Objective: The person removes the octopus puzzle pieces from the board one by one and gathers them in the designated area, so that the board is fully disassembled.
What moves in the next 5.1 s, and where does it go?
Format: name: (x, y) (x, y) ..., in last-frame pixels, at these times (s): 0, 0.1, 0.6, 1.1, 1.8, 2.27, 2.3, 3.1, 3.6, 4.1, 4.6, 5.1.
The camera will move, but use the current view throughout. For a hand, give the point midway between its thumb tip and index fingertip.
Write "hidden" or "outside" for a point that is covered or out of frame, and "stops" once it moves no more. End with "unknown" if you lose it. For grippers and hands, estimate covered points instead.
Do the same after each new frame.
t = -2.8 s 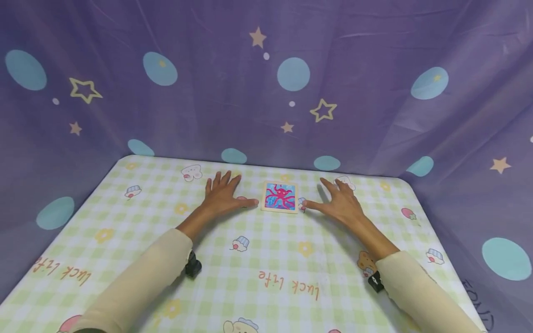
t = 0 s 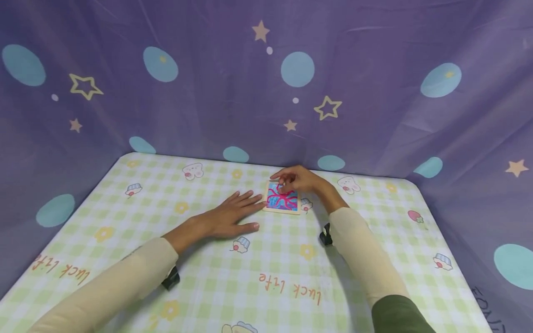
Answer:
blue corner puzzle piece: (273, 186) (273, 186) (273, 186) (273, 186) (274, 185) (275, 184) (275, 184) (282, 181) (297, 185) (308, 191) (315, 190) (315, 190)
left hand: (255, 215) (254, 215) (250, 217) (251, 217) (251, 217) (251, 216) (251, 216) (251, 216) (255, 203) (258, 195) stops
right hand: (270, 186) (269, 186) (267, 188) (267, 188) (268, 184) (268, 182) (268, 181) (279, 178) (293, 179) (305, 187) stops

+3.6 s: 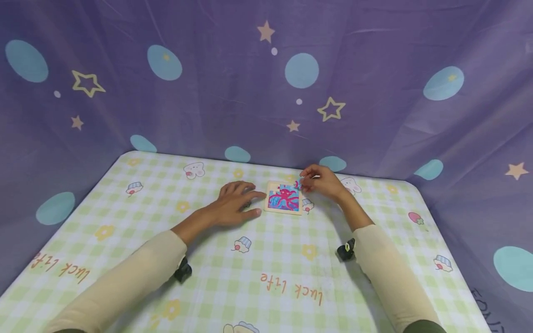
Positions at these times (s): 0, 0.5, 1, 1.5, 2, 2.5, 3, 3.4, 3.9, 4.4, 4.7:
blue corner puzzle piece: (298, 185) (309, 192) (316, 191) stops
left hand: (256, 203) (259, 195) stops
right hand: (295, 179) (306, 188) (308, 188) (307, 189) (309, 185) (306, 183) (290, 187) (280, 191) (276, 192) stops

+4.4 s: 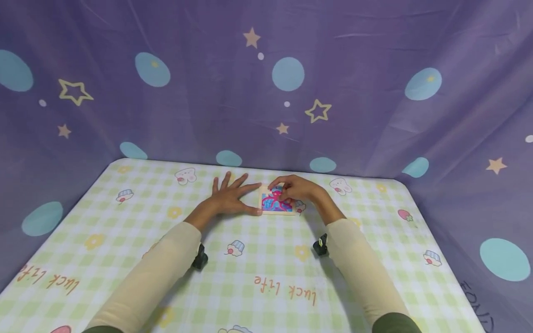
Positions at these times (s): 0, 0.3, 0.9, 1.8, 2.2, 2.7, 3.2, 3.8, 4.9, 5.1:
octopus head puzzle piece: (277, 190) (278, 188) (277, 189) (278, 187) (283, 188) (297, 187) (315, 188) (323, 191) stops
right hand: (267, 194) (268, 194) (268, 194) (273, 189) (280, 187) (295, 186) (312, 185) (320, 188) (319, 187) (316, 187)

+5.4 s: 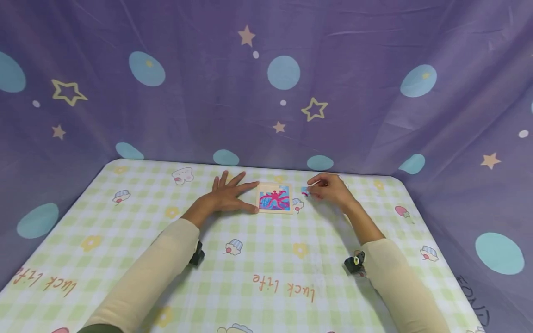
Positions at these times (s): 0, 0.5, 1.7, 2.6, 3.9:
right hand: (302, 187) (283, 192) (274, 195) (276, 193) (279, 186)

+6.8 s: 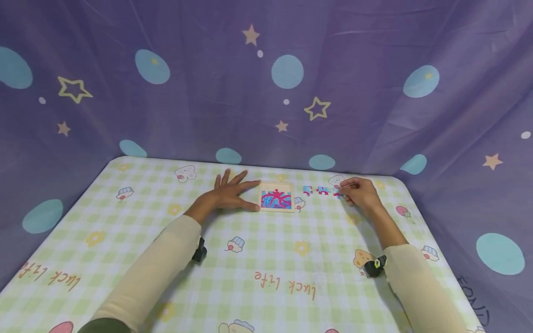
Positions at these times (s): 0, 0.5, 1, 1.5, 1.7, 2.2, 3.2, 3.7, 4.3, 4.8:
right hand: (333, 188) (315, 183) (294, 186) (274, 192) (269, 195) (266, 197) (267, 196) (267, 196) (265, 194) (265, 193)

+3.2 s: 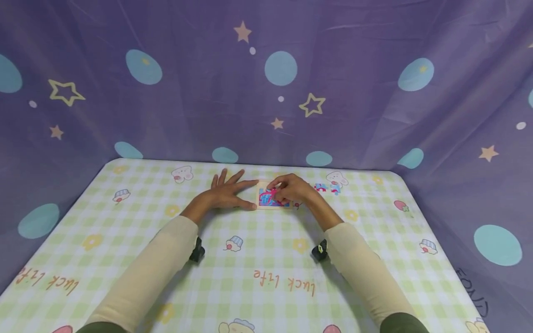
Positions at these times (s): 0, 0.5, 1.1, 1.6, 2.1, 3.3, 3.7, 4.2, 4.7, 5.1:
octopus tentacle edge puzzle piece: (264, 192) (264, 192) (264, 192) (264, 191) (264, 191) (266, 190) (268, 192) (274, 191) (285, 193) (293, 193)
right hand: (265, 194) (265, 195) (262, 192) (262, 191) (262, 192) (261, 196) (263, 192) (271, 190) (279, 190) (290, 189)

